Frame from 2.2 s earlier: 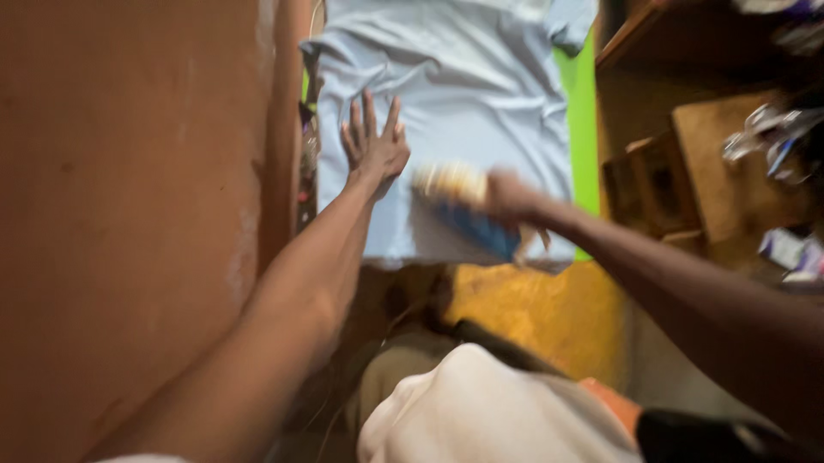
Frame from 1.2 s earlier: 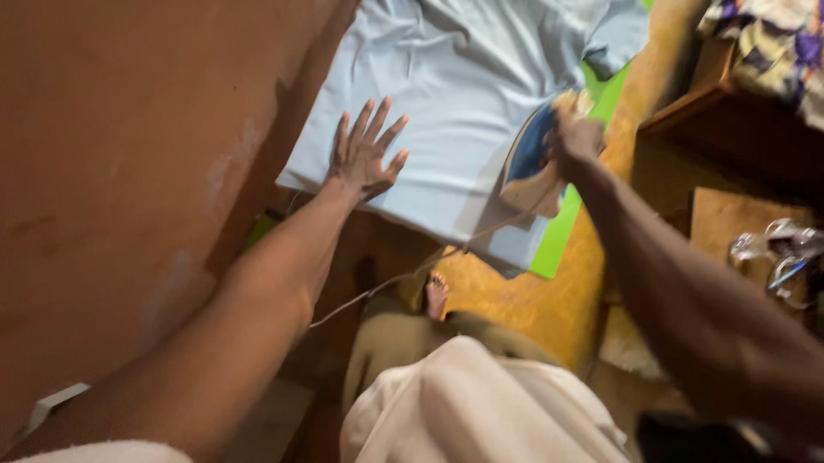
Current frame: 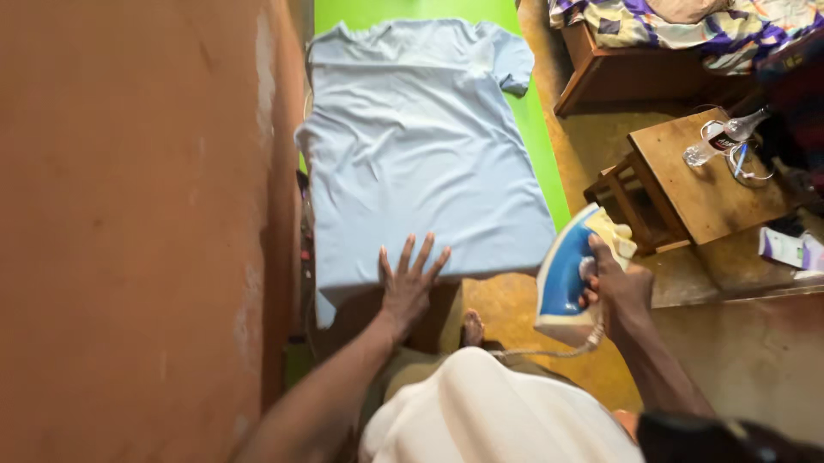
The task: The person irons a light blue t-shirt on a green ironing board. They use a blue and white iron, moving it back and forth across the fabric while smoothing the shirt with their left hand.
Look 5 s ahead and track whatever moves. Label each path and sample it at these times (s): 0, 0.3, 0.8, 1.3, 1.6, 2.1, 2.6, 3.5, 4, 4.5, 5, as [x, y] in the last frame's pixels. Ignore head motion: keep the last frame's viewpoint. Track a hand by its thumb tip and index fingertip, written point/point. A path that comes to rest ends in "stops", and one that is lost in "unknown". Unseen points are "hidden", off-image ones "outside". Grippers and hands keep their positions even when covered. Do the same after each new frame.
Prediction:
blue and white iron: [579, 274] [590, 233] [584, 234] [611, 191] [600, 217] [430, 228] [438, 214] [427, 205] [416, 187] [463, 187] [476, 181]
light blue t-shirt: [422, 157] [419, 157] [388, 180] [388, 145] [425, 209] [399, 231] stops
left hand: [428, 272]/[448, 241] [419, 264]/[422, 258] [449, 243]/[437, 221] [517, 225]/[519, 199] [565, 259]/[565, 246] [368, 281]/[344, 264] [353, 249]/[330, 218] [336, 232]/[310, 207] [337, 228]/[311, 203] [330, 223]/[305, 199] [340, 230]/[317, 204]
right hand: [594, 234]/[590, 251] [596, 197]/[599, 223] [587, 193]/[599, 227] [610, 176]/[618, 199] [600, 190]/[610, 211] [409, 205]/[435, 223] [423, 201]/[454, 207] [402, 195]/[435, 199] [390, 177]/[428, 182] [445, 171]/[477, 182] [450, 147]/[468, 165]

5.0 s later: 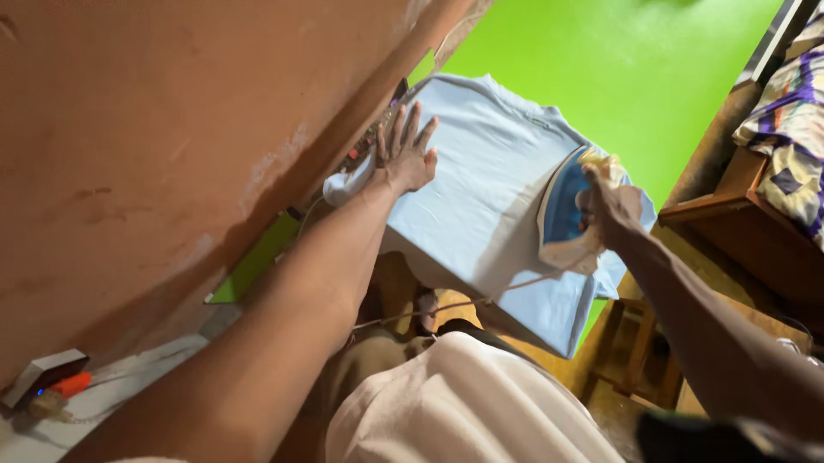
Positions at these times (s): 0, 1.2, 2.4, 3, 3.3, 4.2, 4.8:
blue and white iron: [577, 208] [546, 240] [545, 201] [575, 165] [491, 177] [556, 207] [568, 239]
light blue t-shirt: [496, 203] [522, 216] [508, 202] [503, 182] [528, 186] [512, 199] [512, 200]
left hand: [432, 153]/[433, 117] [477, 200]/[489, 164] [445, 92]/[428, 82] [481, 57]/[468, 41] [455, 90]/[427, 83] [428, 118]/[415, 110] [422, 113]/[414, 108]
right hand: [584, 164]/[582, 191] [543, 214]/[555, 250] [545, 178]/[554, 211] [573, 132]/[578, 165] [486, 153]/[497, 175] [556, 171]/[555, 206] [569, 211]/[575, 247]

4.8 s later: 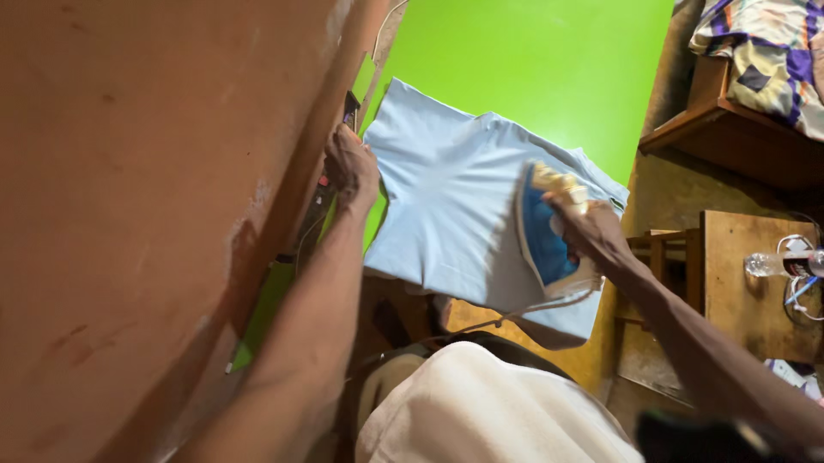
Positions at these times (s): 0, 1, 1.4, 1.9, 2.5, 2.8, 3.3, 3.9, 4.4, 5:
blue and white iron: [556, 229] [571, 201] [538, 170] [536, 139] [528, 157] [621, 218] [652, 286] [650, 265] [610, 226] [611, 247]
light blue t-shirt: [487, 206] [505, 165] [483, 163] [483, 163] [483, 163] [483, 163] [483, 163] [466, 166] [442, 174] [442, 174]
left hand: [368, 143]/[359, 142] [459, 97]/[471, 66] [459, 130]/[466, 92] [456, 132]/[465, 94] [450, 127]/[457, 92] [451, 126]/[456, 92] [564, 241]/[583, 205] [515, 205]/[527, 152] [519, 242]/[523, 206] [490, 244]/[482, 206]
right hand: [549, 201]/[567, 233] [558, 178]/[569, 210] [531, 152]/[553, 180] [525, 113]/[545, 145] [522, 134]/[540, 158] [632, 180]/[635, 203] [698, 258]/[681, 292] [679, 235]/[668, 263] [596, 203]/[611, 229] [597, 222]/[616, 246]

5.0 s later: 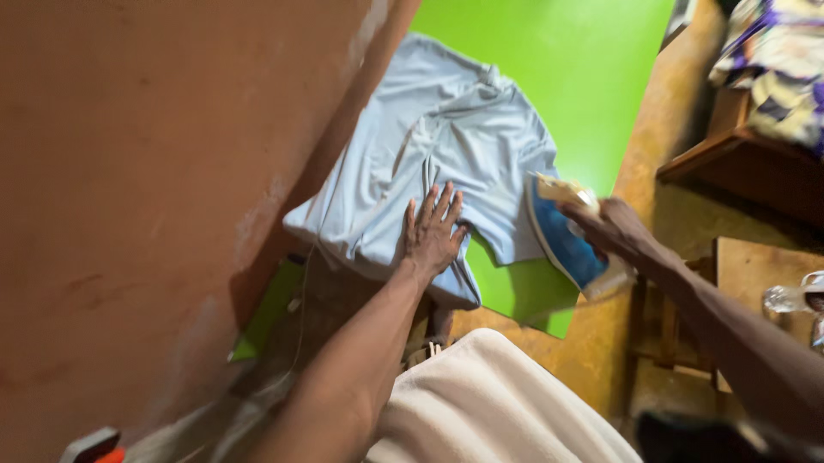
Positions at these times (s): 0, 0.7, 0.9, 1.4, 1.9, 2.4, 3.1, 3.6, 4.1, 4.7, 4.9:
blue and white iron: [575, 235] [663, 325] [668, 322] [659, 275] [611, 233] [566, 238] [499, 232] [475, 183] [497, 192] [545, 217] [469, 280]
light blue t-shirt: [431, 174] [478, 162] [479, 164] [466, 183] [440, 164] [463, 153] [470, 167] stops
left hand: [464, 231]/[458, 194] [588, 236]/[603, 198] [550, 263]/[557, 219] [581, 191]/[577, 182] [588, 188]/[591, 144] [432, 128]/[435, 110] [395, 168]/[400, 138] [374, 198]/[373, 163] [373, 192]/[374, 159] [366, 187]/[371, 156] [369, 184]/[375, 152]
right hand: [562, 210]/[582, 236] [688, 307]/[679, 343] [694, 302]/[682, 342] [699, 250]/[681, 284] [632, 208]/[628, 244] [570, 202]/[581, 229] [489, 194]/[502, 230] [468, 155]/[479, 181] [504, 150]/[503, 168] [559, 176]/[556, 206] [472, 262]/[496, 284]

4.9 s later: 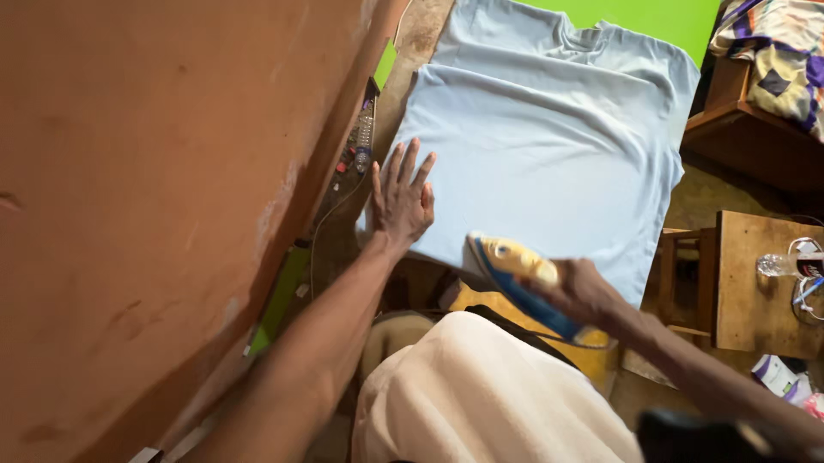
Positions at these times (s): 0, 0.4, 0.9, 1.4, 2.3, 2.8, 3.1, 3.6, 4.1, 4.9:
blue and white iron: [530, 287] [645, 281] [542, 239] [565, 323] [544, 273] [420, 179] [427, 243] [441, 273] [468, 152] [445, 217]
light blue t-shirt: [541, 154] [541, 154] [541, 154] [541, 154] [541, 154] [532, 152] [532, 156] [545, 166] [522, 185] [518, 180]
left hand: [426, 188]/[432, 152] [427, 188]/[433, 154] [466, 263]/[444, 233] [459, 276]/[428, 247] [460, 271]/[464, 235] [383, 247]/[369, 239] [385, 259]/[378, 244] [396, 267]/[382, 261] [392, 264]/[388, 253] [399, 294]/[390, 290]
right hand: [536, 269]/[558, 290] [666, 252]/[655, 281] [531, 211]/[554, 232] [551, 314]/[577, 321] [543, 242]/[552, 265] [408, 144]/[427, 175] [416, 221]/[442, 236] [429, 250]/[453, 270] [446, 107]/[456, 138] [435, 195]/[449, 212]

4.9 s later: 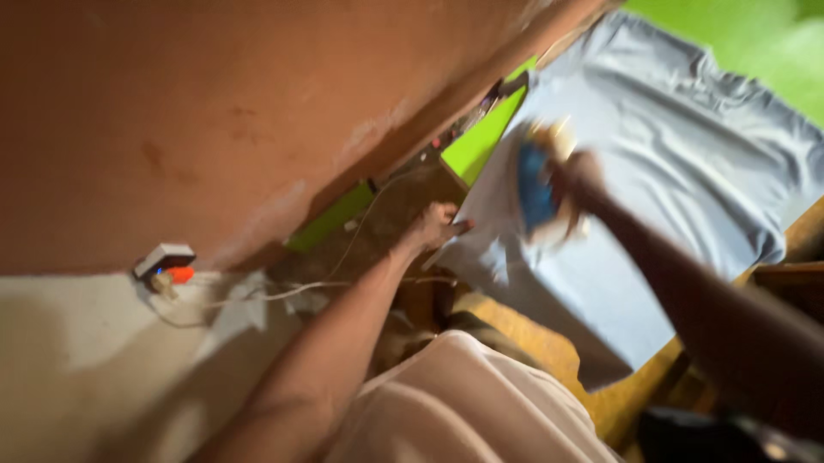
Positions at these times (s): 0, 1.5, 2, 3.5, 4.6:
blue and white iron: [546, 183] [665, 236] [686, 248] [771, 360] [717, 289]
light blue t-shirt: [624, 186] [678, 198] [674, 180] [646, 211] [670, 214]
left hand: [474, 224]/[464, 223] [460, 234]/[454, 237] [470, 233]/[456, 232] [576, 304]/[558, 311] [534, 253]/[534, 226]
right hand: [549, 159]/[552, 180] [665, 203]/[671, 239] [693, 224]/[699, 258] outside [748, 236]/[752, 277]

